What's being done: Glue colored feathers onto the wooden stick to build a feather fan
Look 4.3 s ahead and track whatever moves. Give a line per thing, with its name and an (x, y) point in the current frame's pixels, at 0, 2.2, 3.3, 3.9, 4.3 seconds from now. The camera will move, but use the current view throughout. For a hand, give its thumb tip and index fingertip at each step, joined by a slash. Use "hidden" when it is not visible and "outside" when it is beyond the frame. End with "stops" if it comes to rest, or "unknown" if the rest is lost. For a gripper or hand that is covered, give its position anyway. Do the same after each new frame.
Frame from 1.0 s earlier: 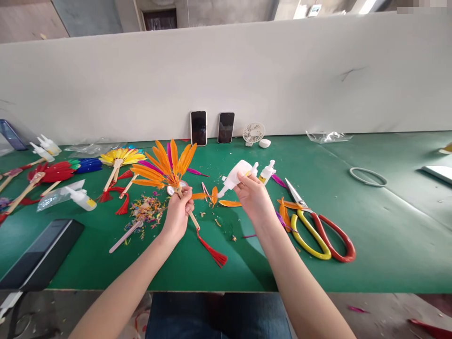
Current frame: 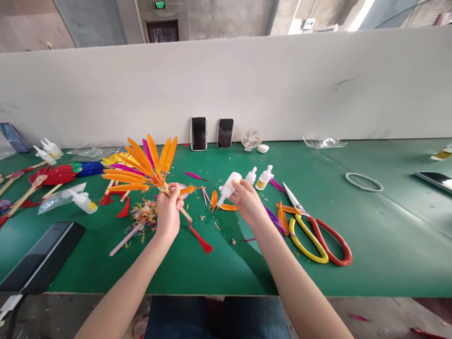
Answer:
orange and purple feather fan with red tassel: (158, 179) (172, 179) (165, 180) stops
white glue bottle with yellow label: (230, 186) (221, 194) (235, 196) (229, 184) (229, 183)
left hand: (182, 183)/(177, 187) (192, 188)/(186, 188) (186, 186)/(182, 189) stops
right hand: (229, 177)/(235, 180) (224, 185)/(227, 185) (239, 194)/(233, 192) (220, 197)/(213, 195) (220, 184)/(210, 183)

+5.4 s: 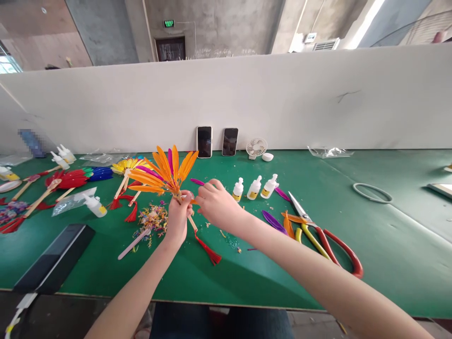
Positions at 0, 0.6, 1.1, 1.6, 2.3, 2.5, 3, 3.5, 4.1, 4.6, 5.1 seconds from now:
orange and purple feather fan with red tassel: (174, 186) (175, 185) (175, 185) (183, 186) stops
orange feather: (194, 202) (202, 198) (210, 195) (215, 173) (206, 171) (206, 171) (207, 172) (205, 173) stops
left hand: (196, 191)/(190, 196) (190, 188)/(187, 198) (183, 187)/(183, 192) (192, 191)/(190, 198) (196, 194)/(193, 196) (196, 192)/(192, 198) (196, 191)/(190, 200) (196, 190)/(190, 198) (197, 190)/(192, 199) (197, 191)/(192, 199) (194, 190)/(191, 200)
right hand: (199, 203)/(199, 204) (198, 204)/(195, 206) (213, 196)/(215, 202) (212, 176)/(211, 178) (207, 175)/(209, 179) (205, 175)/(209, 179) (205, 175)/(203, 175) (204, 176)/(202, 176) (202, 176)/(202, 168) (202, 174)/(204, 176) (204, 177)/(201, 166)

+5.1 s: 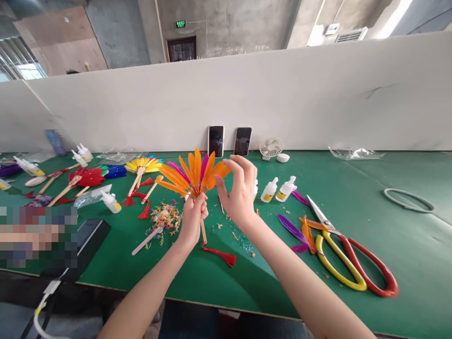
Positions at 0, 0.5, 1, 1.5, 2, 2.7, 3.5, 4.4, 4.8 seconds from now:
right hand: (219, 176)/(216, 165) (211, 202)/(201, 195) (210, 202)/(201, 193) (210, 203)/(201, 193) (209, 202)/(201, 194) (209, 202)/(199, 193) (209, 202)/(202, 193) (212, 202)/(203, 194) unknown

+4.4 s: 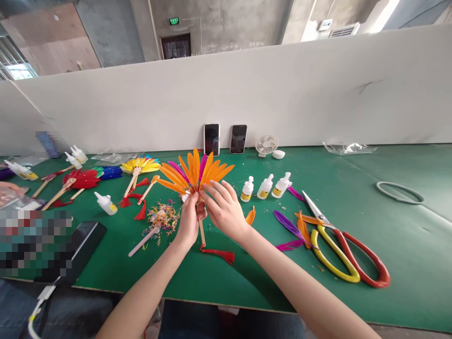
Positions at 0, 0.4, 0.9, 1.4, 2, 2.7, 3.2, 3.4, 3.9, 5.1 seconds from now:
orange and purple feather fan with red tassel: (196, 185) (196, 185) (195, 185) (181, 184) (195, 184) (203, 185) (202, 185) (208, 184) (208, 184) (213, 186)
orange feather: (221, 174) (222, 175) (220, 174) (196, 167) (216, 170) (224, 174) (218, 172) (222, 175) (222, 175) (233, 182)
orange feather: (250, 217) (250, 217) (250, 217) (250, 217) (248, 219) (241, 195) (238, 192) (227, 197) (214, 194) (222, 197)
left hand: (201, 189)/(199, 199) (202, 190)/(199, 199) (200, 190)/(198, 200) (185, 188)/(187, 194) (200, 191)/(200, 193) (206, 197)/(200, 189) (206, 195)/(203, 197) (206, 201)/(211, 203) (222, 205)/(223, 208) (219, 198)/(222, 207)

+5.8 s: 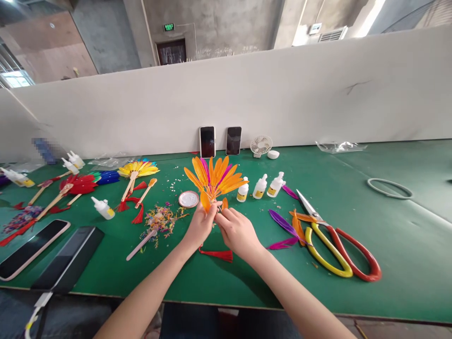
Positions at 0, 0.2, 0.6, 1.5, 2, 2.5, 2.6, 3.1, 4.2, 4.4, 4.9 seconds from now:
orange and purple feather fan with red tassel: (213, 189) (215, 191) (216, 190) (213, 183) (194, 179) (193, 181) (195, 181) (208, 183) (225, 186) (215, 184) (217, 186)
orange feather: (235, 186) (239, 189) (240, 185) (236, 174) (216, 166) (209, 168) (212, 168) (226, 177) (245, 181) (230, 174) (233, 176)
orange feather: (206, 202) (204, 200) (202, 203) (197, 201) (176, 194) (177, 196) (182, 197) (194, 202) (216, 209) (246, 209) (234, 211)
orange feather: (298, 228) (298, 228) (298, 228) (298, 228) (298, 228) (298, 228) (298, 228) (298, 228) (298, 228) (298, 228) (295, 218)
left hand: (218, 202)/(225, 205) (216, 202)/(227, 206) (216, 201)/(228, 201) (211, 196)/(228, 199) (186, 189)/(202, 187) (190, 191)/(201, 188) (195, 193)/(203, 189) (211, 200)/(214, 197) (226, 207)/(229, 203) (222, 204)/(222, 197) (222, 203)/(225, 209)
right hand: (220, 218)/(215, 223) (217, 219)/(215, 227) (219, 213)/(226, 225) (216, 207)/(226, 220) (239, 208)/(250, 221) (243, 222)/(240, 226) (244, 219)/(244, 225) (271, 210)/(268, 216) (239, 205)/(238, 215) (255, 209)/(262, 221) (299, 218)/(297, 224)

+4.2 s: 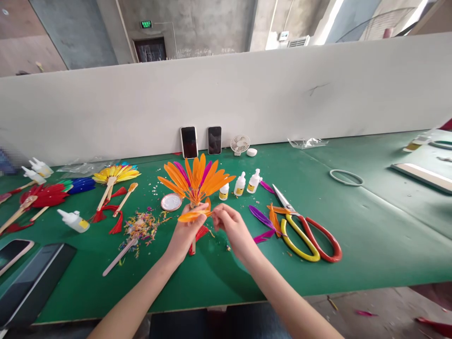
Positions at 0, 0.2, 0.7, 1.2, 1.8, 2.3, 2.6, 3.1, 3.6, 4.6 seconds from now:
orange and purple feather fan with red tassel: (195, 193) (185, 191) (186, 193) (185, 193) (189, 194) (182, 193) (185, 194) (176, 193) (166, 194) (171, 195)
white glue bottle with yellow label: (224, 190) (224, 190) (224, 190) (224, 190) (224, 190) (224, 190) (224, 190) (224, 188) (229, 189) (226, 200)
orange feather: (221, 184) (207, 177) (209, 179) (209, 179) (214, 181) (207, 178) (211, 180) (199, 176) (182, 175) (190, 177)
orange feather: (191, 216) (222, 212) (212, 215) stops
orange feather: (274, 220) (274, 220) (271, 214) (263, 200) (202, 217) (208, 212) (178, 219) (172, 217) (166, 216) (167, 218)
left hand: (204, 211)/(209, 206) (201, 208)/(202, 200) (200, 207)/(205, 212) (200, 208)/(205, 211) (206, 215)/(206, 215) (198, 210)/(195, 220) (201, 211)/(196, 222) (195, 209)/(190, 221) (187, 206)/(184, 217) (188, 204)/(187, 216)
right hand: (218, 207)/(218, 218) (234, 210)/(241, 221) (275, 213)/(274, 219) (266, 203)/(262, 202) (210, 210)/(215, 211) (219, 206)/(221, 213) (205, 215)/(207, 224) (219, 196)/(224, 189) (228, 191)/(230, 190) (224, 190)/(227, 191)

